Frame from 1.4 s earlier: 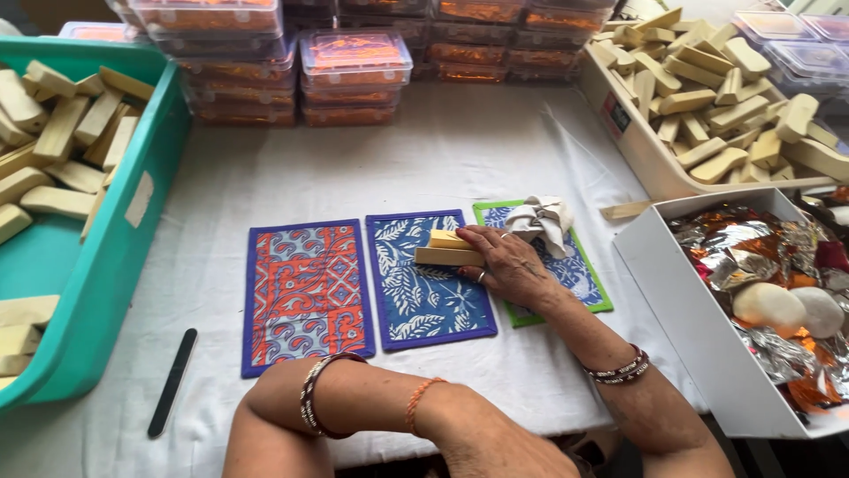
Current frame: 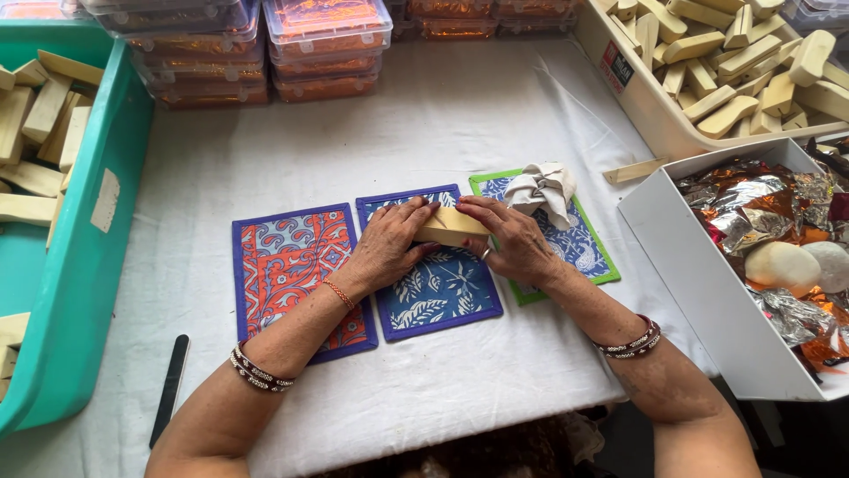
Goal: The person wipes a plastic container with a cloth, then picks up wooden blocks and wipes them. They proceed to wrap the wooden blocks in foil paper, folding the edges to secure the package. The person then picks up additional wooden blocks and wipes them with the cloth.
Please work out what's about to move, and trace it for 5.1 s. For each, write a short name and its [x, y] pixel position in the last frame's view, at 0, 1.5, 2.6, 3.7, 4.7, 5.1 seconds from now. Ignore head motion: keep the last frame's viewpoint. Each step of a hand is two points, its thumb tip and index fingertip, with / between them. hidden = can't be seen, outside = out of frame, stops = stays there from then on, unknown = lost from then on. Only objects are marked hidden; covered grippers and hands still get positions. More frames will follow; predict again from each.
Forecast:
silver and orange foil sheet: hidden hidden hidden hidden [825, 300] outside
right hand: [463, 251]/[458, 208] [482, 229]/[471, 201] [467, 246]/[449, 210] [686, 235]/[695, 222] outside outside

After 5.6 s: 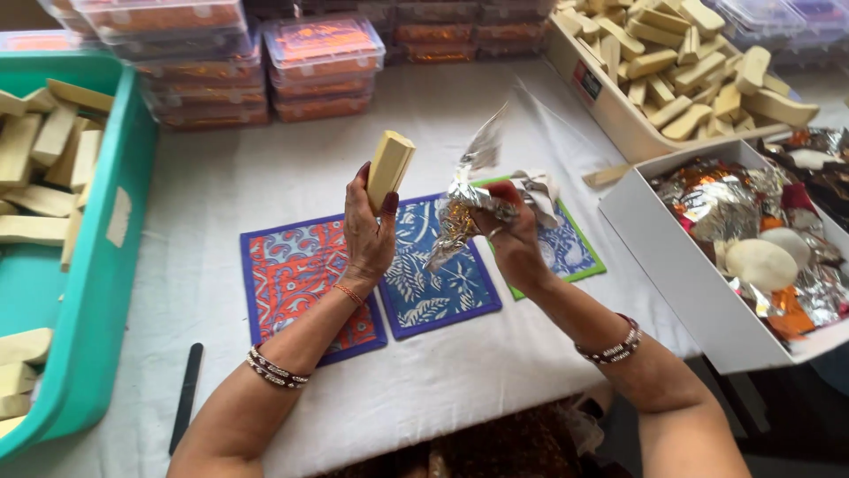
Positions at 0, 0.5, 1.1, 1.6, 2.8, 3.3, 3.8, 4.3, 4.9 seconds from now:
stack of pale wooden blocks: [387, 170] [451, 204] [435, 207] [438, 220] [457, 177] [424, 216] [440, 205] [438, 198] [416, 229]
silver and orange foil sheet: [467, 186] [425, 151] [393, 184] [392, 182] [399, 191] [400, 180] [405, 178] [407, 186] [408, 176]
crumpled white cloth: [537, 195] [537, 195] [537, 195] [580, 158] [569, 156] stops
left hand: [394, 191]/[367, 163] [435, 233]/[429, 183] [430, 228]/[417, 196] [432, 240]/[424, 205] [453, 252]/[414, 196] [406, 195]/[398, 183] [446, 267]/[432, 215] [407, 259]/[418, 244] [416, 256]/[399, 204]
right hand: [478, 209]/[476, 195] [461, 195]/[461, 186] [441, 238]/[442, 212] [517, 184]/[531, 175] [455, 192]/[472, 159] [429, 238]/[424, 201] [443, 223]/[446, 188] [441, 217]/[444, 184] [425, 243]/[416, 202]

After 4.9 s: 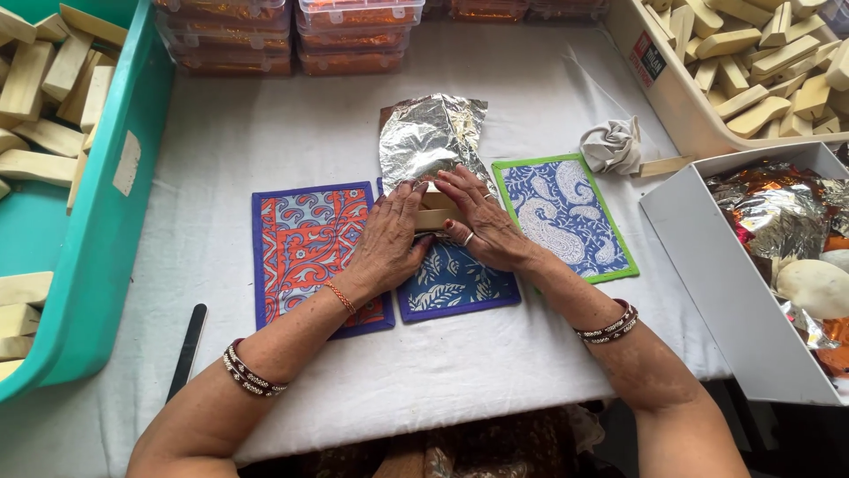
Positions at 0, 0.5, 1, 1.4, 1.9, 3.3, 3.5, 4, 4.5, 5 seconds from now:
silver and orange foil sheet: [432, 153] [435, 155] [434, 156] [435, 158] [435, 161] [443, 163] [439, 160] [434, 180] stops
left hand: [432, 239]/[420, 182] [423, 218]/[422, 193] [422, 238]/[426, 217] [421, 223]/[424, 208] [425, 201]/[414, 198] [420, 217]/[428, 191] [419, 217]/[428, 189] [425, 200]/[420, 204] [428, 218]/[432, 205] [419, 233]/[428, 196]
right hand: [443, 227]/[438, 181] [454, 217]/[446, 189] [458, 214]/[446, 188] [448, 228]/[444, 190] [456, 214]/[447, 192] [503, 181]/[494, 165] [470, 210]/[471, 179] [466, 203]/[461, 197] [474, 197]/[476, 200] [456, 218]/[466, 187]

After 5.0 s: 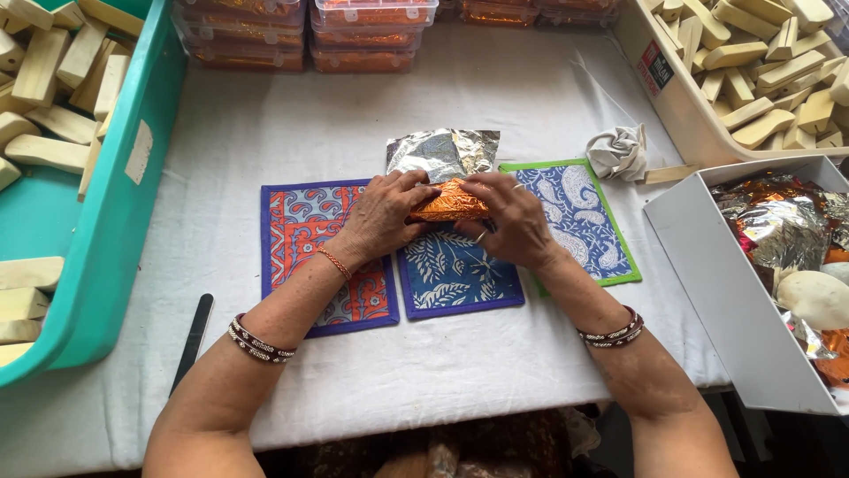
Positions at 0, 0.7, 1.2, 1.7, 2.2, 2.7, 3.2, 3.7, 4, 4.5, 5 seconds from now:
silver and orange foil sheet: [444, 177] [445, 183] [437, 187] [438, 187] [445, 184] [445, 186] [447, 192] [440, 201] [437, 202] [436, 202] [451, 198]
left hand: [423, 227]/[434, 190] [439, 212]/[430, 197] [400, 198]/[393, 171] [390, 188]/[385, 187] [419, 221]/[435, 187] [431, 227]/[429, 185] [428, 214]/[426, 182] [415, 184]/[407, 175] [403, 198]/[399, 189] [395, 175]/[379, 147] [428, 223]/[447, 201]
right hand: [461, 213]/[472, 182] [465, 209]/[459, 193] [465, 214]/[458, 194] [465, 212]/[458, 191] [465, 203]/[464, 185] [462, 205]/[465, 179] [462, 214]/[463, 184] [465, 221]/[464, 195] [464, 226]/[463, 198] [465, 225]/[461, 197] [465, 218]/[462, 191]

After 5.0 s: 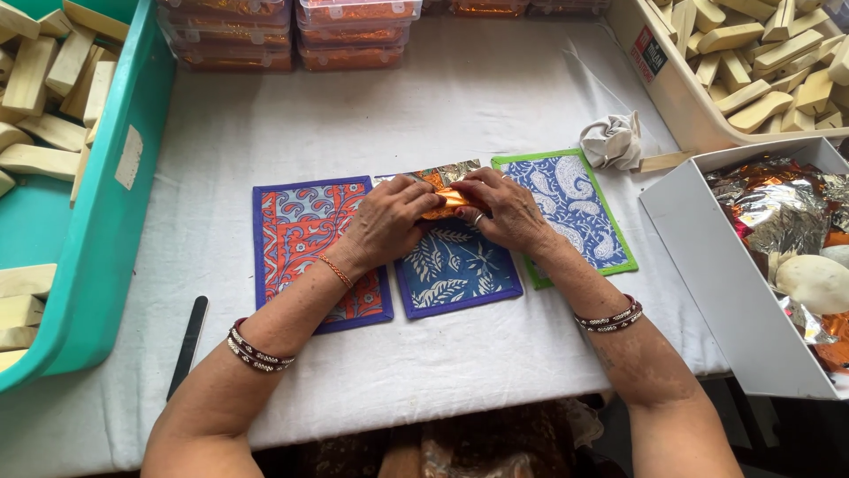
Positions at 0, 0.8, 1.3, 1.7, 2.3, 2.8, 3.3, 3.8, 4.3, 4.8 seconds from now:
left hand: [421, 221]/[439, 198] [427, 201]/[433, 197] [423, 196]/[423, 191] [429, 233]/[431, 195] [424, 225]/[424, 185] [426, 223]/[424, 186] [424, 223]/[425, 183] [418, 219]/[418, 185] stops
right hand: [458, 214]/[454, 186] [459, 195]/[464, 194] [465, 191]/[462, 181] [468, 199]/[462, 192] [463, 225]/[457, 183] [519, 181]/[522, 179] [504, 192]/[505, 192] [461, 211]/[432, 183] [495, 193]/[481, 175] [460, 212]/[438, 184]

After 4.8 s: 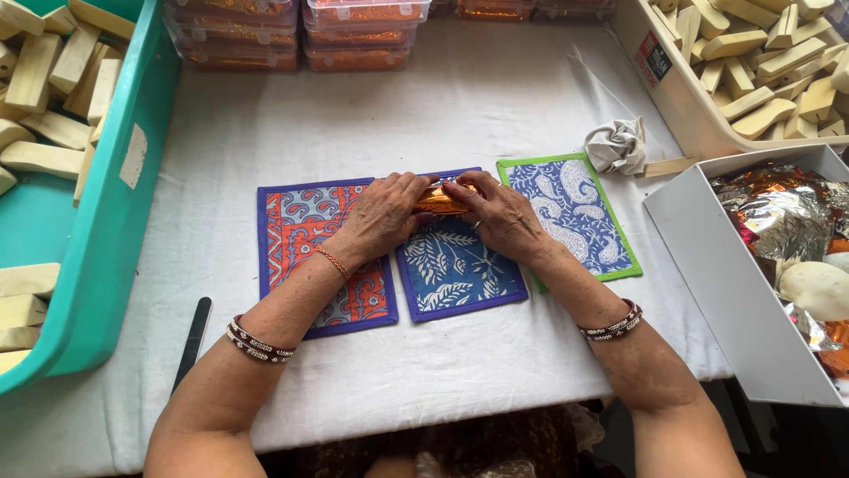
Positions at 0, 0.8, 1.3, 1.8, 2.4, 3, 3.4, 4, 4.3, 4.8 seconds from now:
silver and orange foil sheet: [440, 199] [443, 202] [444, 197] [445, 193] [445, 194] [444, 192] [444, 192] [513, 110] [602, 65] [633, 92]
right hand: [466, 212]/[445, 184] [467, 203]/[461, 185] [469, 195]/[462, 175] [474, 194]/[463, 179] [463, 213]/[459, 176] [468, 212]/[459, 178] [466, 212]/[459, 181] [534, 139]/[546, 118] [608, 92]/[625, 79] [643, 104]/[662, 106]

